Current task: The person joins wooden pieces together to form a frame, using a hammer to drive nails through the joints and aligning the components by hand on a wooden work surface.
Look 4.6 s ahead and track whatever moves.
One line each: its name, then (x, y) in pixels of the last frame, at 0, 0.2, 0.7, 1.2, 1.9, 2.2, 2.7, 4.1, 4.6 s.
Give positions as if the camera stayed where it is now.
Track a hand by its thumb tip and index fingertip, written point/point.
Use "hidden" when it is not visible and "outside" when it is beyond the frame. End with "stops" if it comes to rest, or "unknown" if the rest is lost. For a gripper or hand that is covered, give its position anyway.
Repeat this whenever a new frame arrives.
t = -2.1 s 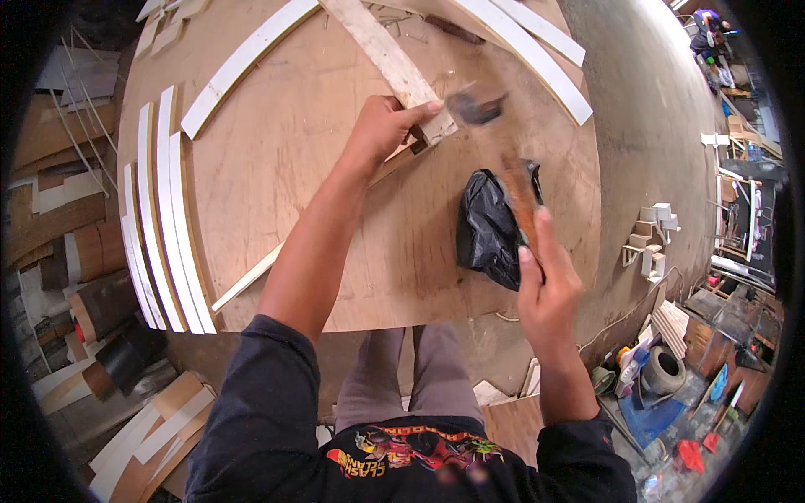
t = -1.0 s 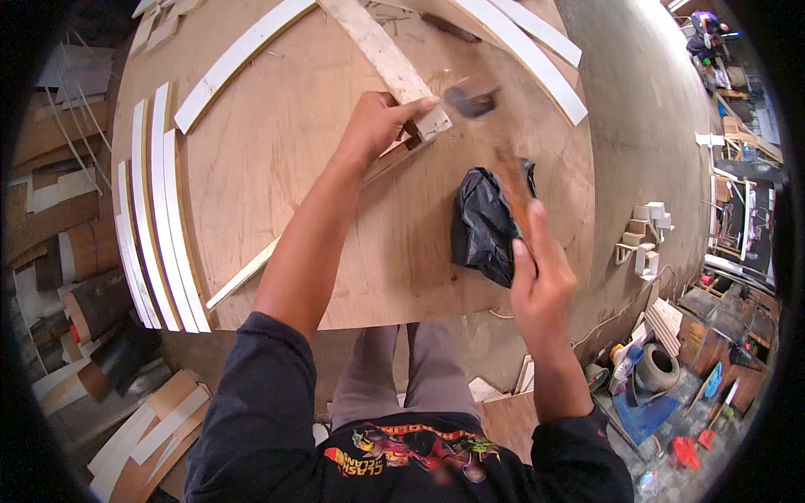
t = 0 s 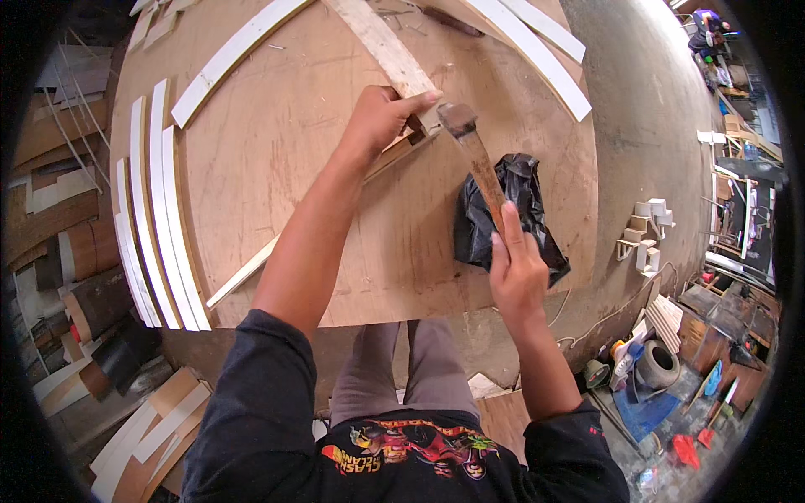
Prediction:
claw hammer with wooden handle: (484, 176) (525, 176) (486, 179) (494, 171) (490, 173) (487, 174) (511, 171) (536, 164) (522, 167)
L-shaped wooden frame: (395, 151) (392, 152) (396, 151) (391, 153) (390, 155) (391, 153) (393, 153) (376, 166) (370, 175)
left hand: (435, 98)/(424, 110) (431, 98)/(418, 112) (435, 98)/(421, 112) (431, 97)/(420, 111) (431, 95)/(416, 110) (433, 97)/(421, 111) (432, 94)/(420, 111) (407, 106)/(397, 116) (385, 118)/(372, 118)
right hand: (501, 240)/(517, 204) (513, 249)/(536, 216) (502, 241)/(514, 205) (503, 238)/(517, 198) (507, 236)/(515, 195) (501, 240)/(513, 198) (509, 234)/(524, 192) (551, 202)/(560, 177) (543, 204)/(548, 180)

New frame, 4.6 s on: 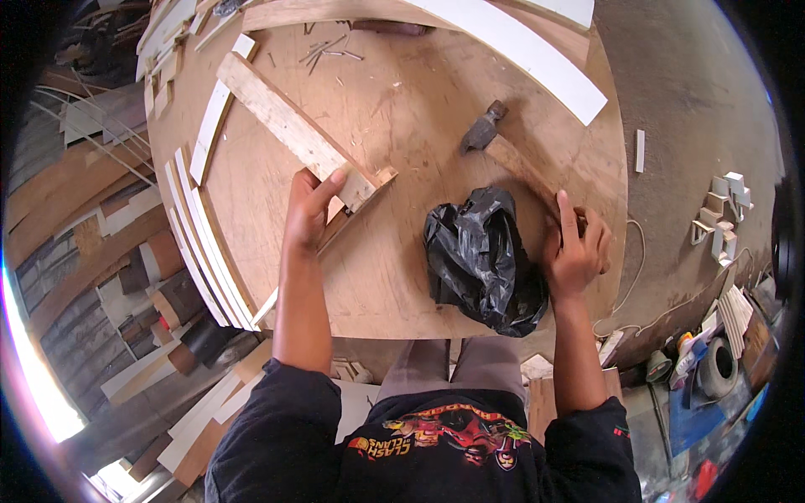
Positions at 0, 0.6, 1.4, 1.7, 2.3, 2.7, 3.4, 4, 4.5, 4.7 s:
claw hammer with wooden handle: (531, 176) (529, 169) (479, 254) (457, 253) (409, 268) (410, 261) (418, 263) (435, 274) (412, 249) (450, 273)
L-shaped wooden frame: (340, 224) (336, 223) (365, 199) (366, 198) (369, 197) (375, 195) (372, 197) stops
left hand: (339, 168)/(341, 157) (330, 155)/(328, 141) (368, 139)/(365, 127) (367, 135)/(365, 123) (373, 134)/(371, 125) (377, 133)/(375, 125) (373, 135)/(372, 128) stops
right hand: (558, 222)/(563, 193) (557, 216)/(575, 192) (494, 306)/(501, 293) (473, 313)/(496, 276) (451, 314)/(456, 281) (452, 315)/(460, 283) (449, 313)/(456, 284) (453, 330)/(467, 303) (449, 301)/(456, 268) (453, 315)/(463, 290)

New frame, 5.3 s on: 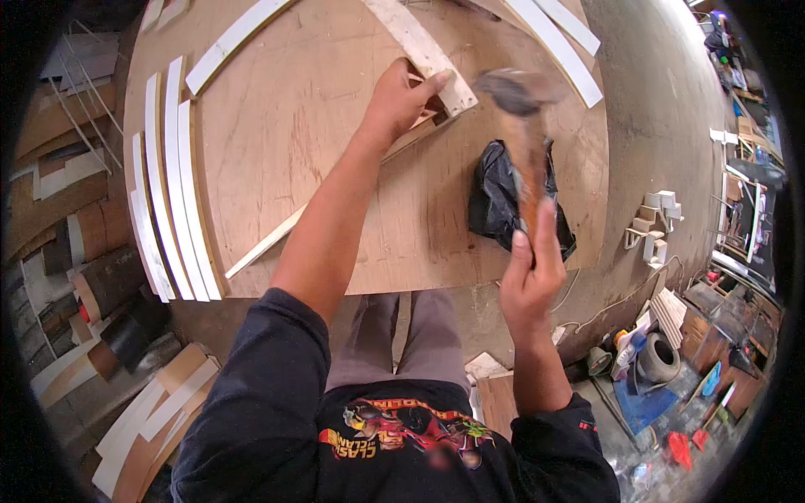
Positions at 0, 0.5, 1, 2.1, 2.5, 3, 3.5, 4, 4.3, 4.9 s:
claw hammer with wooden handle: (528, 157) (486, 159) (516, 159) (538, 176) (551, 156) (559, 154) stops
L-shaped wooden frame: (415, 135) (414, 133) (418, 133) (420, 136) (396, 148) (398, 172) (395, 174) (393, 175) (409, 166) (401, 175)
left hand: (448, 73)/(430, 71) (447, 76)/(429, 77) (448, 75)/(432, 75) (452, 79)/(434, 77) (436, 87)/(420, 89) (446, 114)/(429, 108) (352, 213)/(331, 187) (293, 227)/(278, 220) (292, 221)/(275, 209) (213, 274)/(203, 267)
right hand: (510, 227)/(530, 189) (501, 225)/(511, 186) (503, 226)/(517, 187) (537, 226)/(563, 194) (555, 184)/(568, 168) (492, 137)/(503, 118) (455, 116)/(461, 127) (473, 132)/(486, 118) (372, 199)/(372, 162) (243, 278)/(229, 242)

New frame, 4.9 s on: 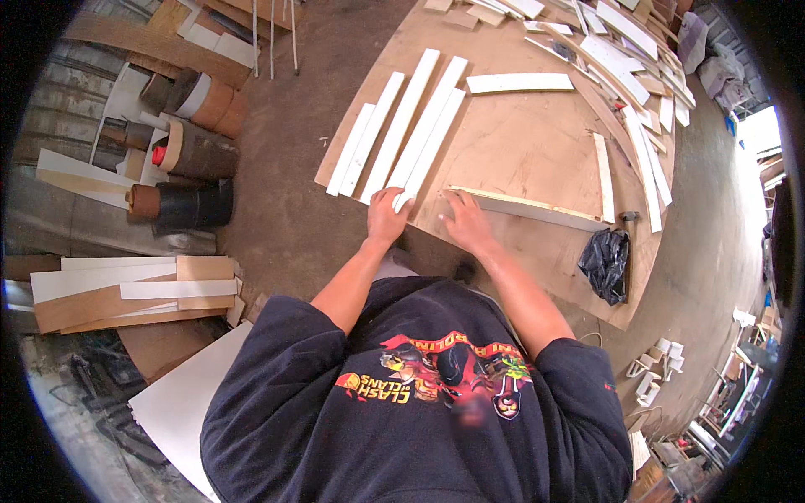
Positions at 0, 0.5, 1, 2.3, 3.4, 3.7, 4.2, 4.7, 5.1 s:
black plastic bag: (605, 264) (605, 264) (605, 264) (609, 257) (631, 119) (664, 135) (634, 193) stops
short wooden slat with one white face: (350, 148) (365, 153) (358, 136) (471, 142) (571, 162) (588, 160) (632, 131) (623, 137) (624, 134)
bunch of white and brown planks: (642, 161) (642, 161) (642, 161) (642, 161) (642, 161) (642, 161) (643, 157) (632, 147) (631, 136)
left hand: (413, 201)/(403, 191) (349, 191)/(339, 194) (351, 183)/(343, 183) (466, 196)/(457, 185) (561, 207)/(551, 204) (581, 208)/(568, 202) (632, 176)/(617, 162) (622, 179)/(608, 170) (623, 174)/(609, 170)
right hand: (442, 216)/(447, 190) (366, 195)/(372, 175) (352, 173)/(366, 174) (590, 261)/(634, 256) (637, 129)/(633, 121) (662, 148)/(661, 142) (632, 184)/(642, 175) (640, 182)/(654, 160) (641, 168)/(651, 142)

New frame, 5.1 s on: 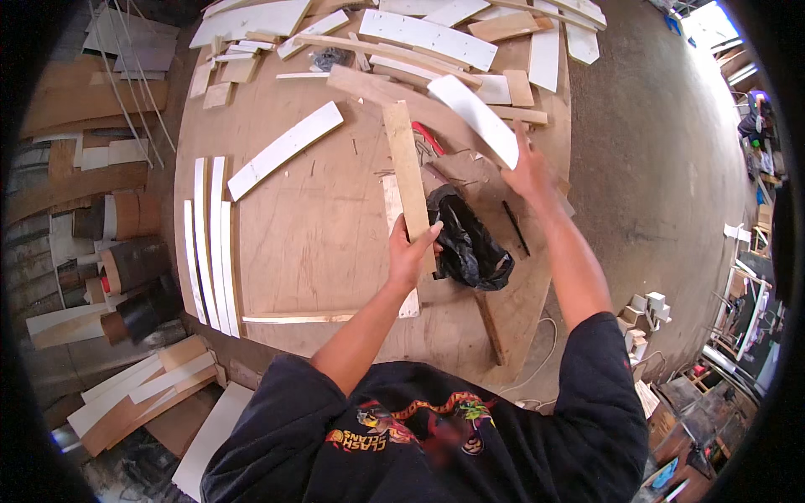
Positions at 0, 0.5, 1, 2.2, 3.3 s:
L-shaped wooden frame: (386, 313) (386, 313) (386, 313) (372, 289) (376, 277)
black plastic bag: (470, 243) (470, 243) (506, 227) (521, 246) (521, 246)
short wooden slat with one white face: (407, 176) (389, 183) (382, 219) (385, 255) (401, 260)
bunch of white and brown planks: (475, 126) (471, 74) (476, 104) stops
left hand: (437, 224)/(421, 217) (415, 226)/(407, 222) (389, 250)/(396, 251) (264, 290)/(275, 289) (272, 261)/(288, 258)
right hand: (505, 169)/(516, 120) (474, 114)/(504, 72) (508, 242)/(512, 217) (379, 299)/(399, 292) (382, 293)/(408, 283)

